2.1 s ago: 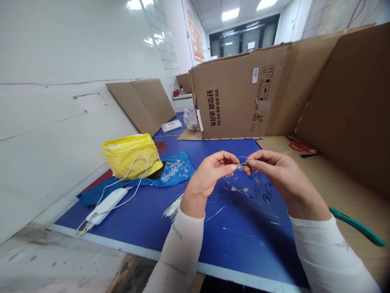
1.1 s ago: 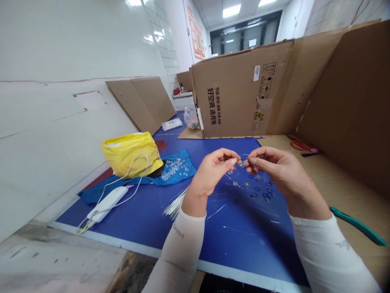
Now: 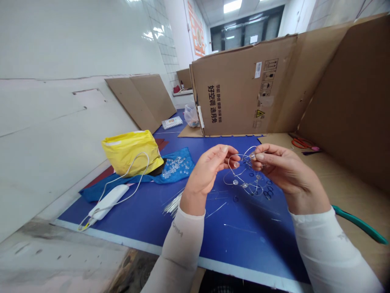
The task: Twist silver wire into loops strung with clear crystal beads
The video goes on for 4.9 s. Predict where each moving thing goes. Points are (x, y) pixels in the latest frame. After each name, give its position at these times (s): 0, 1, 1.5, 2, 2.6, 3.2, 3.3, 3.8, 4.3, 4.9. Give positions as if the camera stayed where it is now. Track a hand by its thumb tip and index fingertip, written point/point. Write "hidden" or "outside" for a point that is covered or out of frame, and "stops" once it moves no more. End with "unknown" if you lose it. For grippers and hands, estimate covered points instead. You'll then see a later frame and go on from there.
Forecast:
looped silver wire with clear crystal beads: (245, 172) (242, 176) (244, 166) (244, 159) (244, 159) (244, 157) (245, 158) (246, 159) (243, 170) (243, 178)
left hand: (230, 146)/(236, 153) (242, 162)/(239, 158) (240, 161)/(238, 158) (237, 159)/(239, 158) (238, 156)/(237, 156) (236, 159)/(240, 159) (237, 162)/(241, 161) (239, 169)/(244, 172) (238, 160)/(235, 158) (238, 157)/(233, 155)
right hand: (255, 156)/(257, 154) (246, 160)/(248, 157) (247, 159)/(249, 158) (251, 158)/(252, 157) (253, 158)/(251, 155) (253, 157)/(249, 155) (254, 158)/(251, 156) (257, 161)/(252, 162) (247, 157)/(247, 157) (244, 158)/(242, 154)

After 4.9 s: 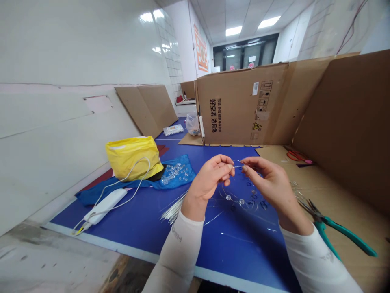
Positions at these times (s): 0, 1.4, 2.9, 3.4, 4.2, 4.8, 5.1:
looped silver wire with clear crystal beads: (241, 186) (242, 173) (242, 185) (245, 185) (246, 178) (245, 172) (246, 173)
left hand: (237, 166)/(232, 164) (239, 174)/(237, 165) (242, 169)/(237, 164) (239, 166)/(237, 165) (240, 168)/(241, 168) (240, 171)/(243, 168) (240, 173)/(239, 169)
right hand: (242, 167)/(241, 163) (252, 171)/(245, 172) (244, 164)/(245, 166) (243, 164)/(244, 167) (249, 165)/(249, 167) (251, 166)/(252, 168) (250, 168)/(250, 170)

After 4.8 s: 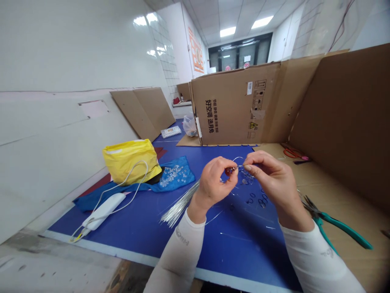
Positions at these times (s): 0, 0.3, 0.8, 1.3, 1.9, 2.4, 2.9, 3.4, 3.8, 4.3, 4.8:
looped silver wire with clear crystal beads: (240, 172) (240, 173) (239, 174) (236, 180) (236, 183) (235, 186) (235, 188) (233, 184) (235, 183) (236, 187) (241, 187)
left hand: (235, 171)/(238, 168) (235, 173)/(233, 169) (232, 175)/(232, 175) (230, 168)/(229, 166) (234, 167)/(234, 166) (230, 168)/(233, 169) (234, 168)/(237, 169) (229, 166)/(233, 167) (231, 167)/(233, 169) (232, 165)/(236, 164) (233, 167)/(236, 169)
right hand: (246, 166)/(246, 168) (245, 167)/(244, 170) (246, 169)/(241, 172) (246, 172)/(243, 173) (243, 168)/(245, 171) (239, 171)/(241, 176) (239, 170)/(243, 175) (238, 168)/(238, 169) (242, 169)/(239, 172) (243, 168)/(243, 170) (243, 166)/(244, 170)

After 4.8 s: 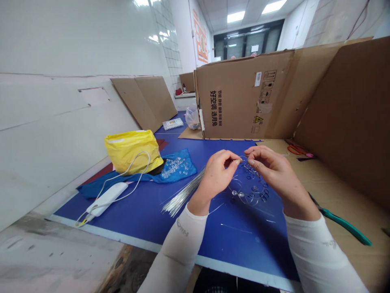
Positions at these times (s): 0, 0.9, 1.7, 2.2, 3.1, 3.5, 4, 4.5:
looped silver wire with clear crystal beads: (246, 181) (246, 176) (263, 173) (266, 174) (255, 174) (257, 165) (261, 166) (262, 167)
green-handled pliers: (328, 215) (328, 215) (328, 215) (327, 223) (355, 223) (298, 236) (289, 224) (289, 223)
left hand: (238, 160)/(241, 162) (241, 160)/(242, 161) (247, 171)/(255, 171) (251, 171)/(258, 170) (243, 159)/(243, 158) (244, 162)/(249, 161) (250, 166)/(255, 164) (249, 166)/(254, 163)
right hand: (249, 160)/(249, 163) (249, 160)/(245, 160) (302, 191)/(297, 183) (315, 222)/(320, 217) (331, 217)/(330, 206) (278, 224)/(268, 202) (268, 208)/(254, 193) (265, 205)/(254, 194)

